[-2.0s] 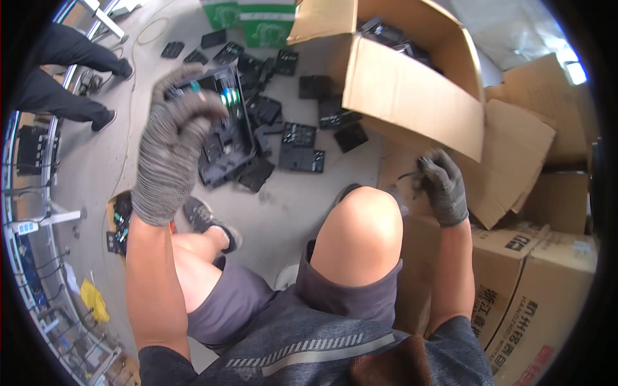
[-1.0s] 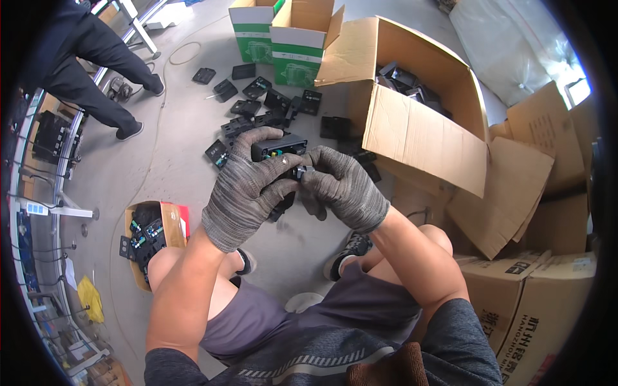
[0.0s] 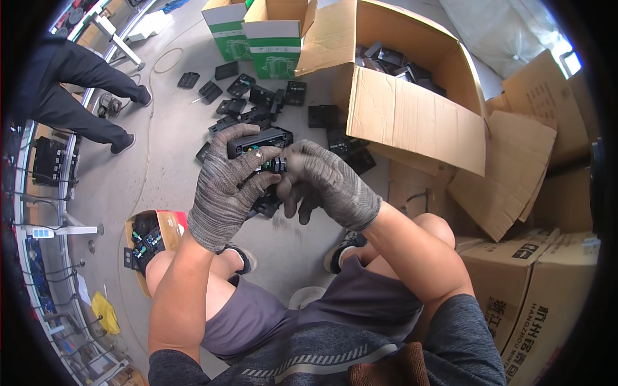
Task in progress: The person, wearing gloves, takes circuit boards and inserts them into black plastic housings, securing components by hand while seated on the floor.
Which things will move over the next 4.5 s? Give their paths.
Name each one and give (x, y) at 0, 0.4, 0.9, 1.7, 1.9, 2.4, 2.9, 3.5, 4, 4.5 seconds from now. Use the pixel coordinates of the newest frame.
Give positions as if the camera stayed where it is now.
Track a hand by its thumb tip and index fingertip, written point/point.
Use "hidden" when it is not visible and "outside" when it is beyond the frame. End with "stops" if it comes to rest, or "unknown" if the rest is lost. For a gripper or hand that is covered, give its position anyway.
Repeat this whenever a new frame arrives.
black plastic housing with circuit board: (260, 168) (255, 167) (256, 168) (254, 169) (255, 170) (251, 173) (248, 173) (242, 174) (239, 177) (243, 182)
small black cable gland: (277, 165) (275, 164) (274, 164) (278, 158) (281, 158) (287, 160) (294, 162) (275, 164) (270, 173) (280, 173)
left hand: (276, 175)/(273, 145) (272, 176)/(271, 146) (272, 175)/(271, 147) (271, 171)/(265, 144) (264, 165)/(263, 141) (244, 156)/(245, 136) (238, 154)/(212, 114) (257, 170)/(223, 134) (256, 172)/(220, 134) (264, 176)/(224, 132)
right hand: (293, 145)/(287, 173) (288, 152)/(282, 169) (287, 149)/(285, 150) (283, 157)/(284, 150) (278, 152)/(284, 155) (273, 165)/(288, 165) (291, 152)/(291, 151) (279, 165)/(281, 156) (281, 180)/(271, 156) (277, 172)/(281, 171)

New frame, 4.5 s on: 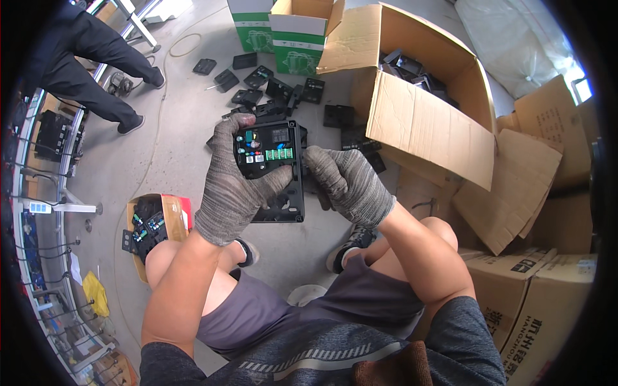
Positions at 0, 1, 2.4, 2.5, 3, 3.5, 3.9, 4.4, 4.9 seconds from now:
black plastic housing with circuit board: (269, 171) (269, 171) (266, 179) (264, 180) (396, 76) (286, 151) (156, 206) (144, 215) (144, 215)
left hand: (292, 167)/(255, 118) (285, 167)/(251, 118) (294, 189)/(245, 129) (290, 196)/(243, 139) (275, 176)/(260, 126) (295, 270)/(292, 286) (195, 245)/(227, 267) (192, 251)/(227, 268) (217, 228)/(246, 238)
right hand: (305, 164)/(306, 164) (306, 179)/(308, 158) (304, 177)/(307, 184) (298, 179)/(306, 194) (403, 84)/(402, 93) (309, 141)/(307, 147) (162, 193)/(169, 204) (295, 198)/(298, 197) (290, 184)/(294, 189)

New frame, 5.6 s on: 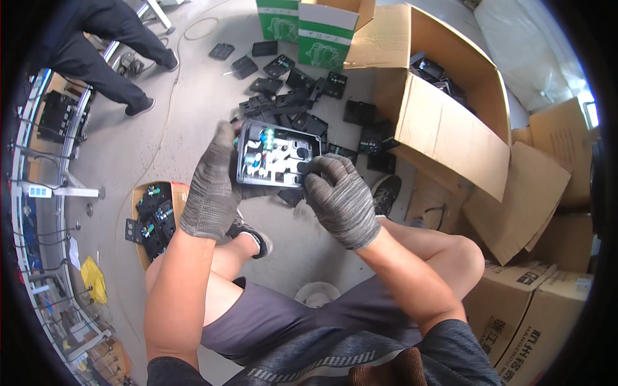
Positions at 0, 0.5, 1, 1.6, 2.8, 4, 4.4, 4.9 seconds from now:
black plastic housing with circuit board: (277, 155) (266, 152) (182, 125) (238, 158) (259, 225) (286, 201) (287, 210) (286, 210)
left hand: (226, 116)/(256, 124) (257, 155)/(263, 130) (184, 116)/(187, 106) (257, 150)/(240, 107) (269, 160)/(266, 172) (299, 189)/(295, 153) (306, 202)/(297, 164) (307, 202)/(294, 162)
right hand: (308, 188)/(309, 174) (445, 164)/(445, 144) (416, 236)/(414, 229) (414, 221)/(415, 224) (445, 158)/(429, 153) (315, 172)/(320, 160) (312, 170)/(302, 173) (319, 177)/(305, 156)

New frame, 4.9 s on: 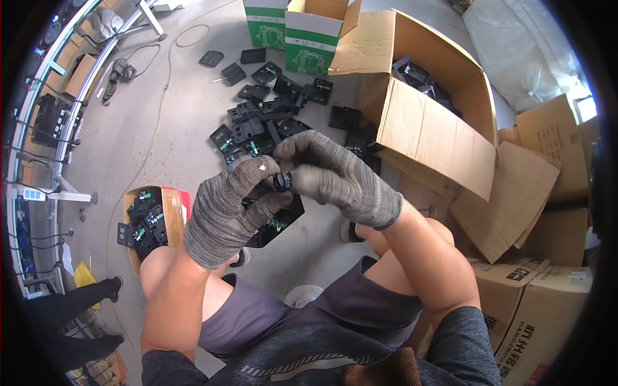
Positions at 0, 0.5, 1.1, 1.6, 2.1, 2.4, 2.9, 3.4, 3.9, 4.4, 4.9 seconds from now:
black plastic housing with circuit board: (269, 209) (269, 210) (269, 210) (270, 211) (259, 195) (260, 191) (258, 182) (252, 168) (254, 170) (256, 177) (258, 177)
small black cable gland: (282, 180) (288, 178) (290, 175) (287, 179) hidden hidden hidden (313, 156) (293, 168) (298, 171) (300, 173)
left hand: (287, 200)/(274, 163) (289, 200)/(273, 163) (286, 196)/(274, 164) (287, 199)/(277, 166) (255, 151)/(245, 141) (259, 152)/(249, 142) (265, 159)/(230, 124) (271, 166)/(228, 122) (276, 171)/(231, 120) (283, 180)/(231, 115) (285, 179)/(231, 115)
right hand: (294, 174)/(283, 156) (299, 165)/(281, 144) (293, 174)/(278, 154) (293, 155)/(286, 164) (294, 173)/(305, 179) (286, 185)/(302, 184) (282, 177)/(283, 181) (319, 166)/(307, 138) (299, 176)/(295, 148) (291, 166)/(299, 168) (298, 182)/(303, 177)

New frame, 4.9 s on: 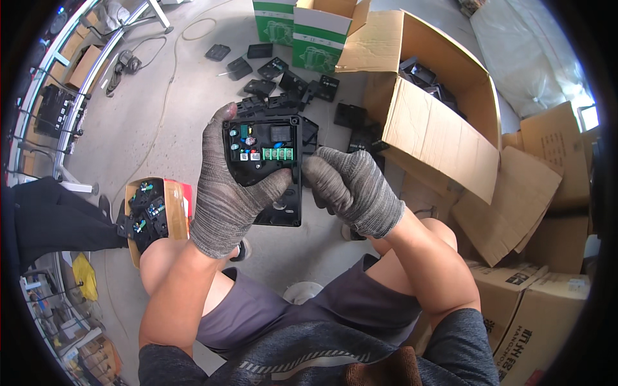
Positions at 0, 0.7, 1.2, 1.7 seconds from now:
right hand: (306, 176)/(309, 171) (309, 184)/(312, 157) (309, 181)/(315, 160) (308, 189)/(312, 159)

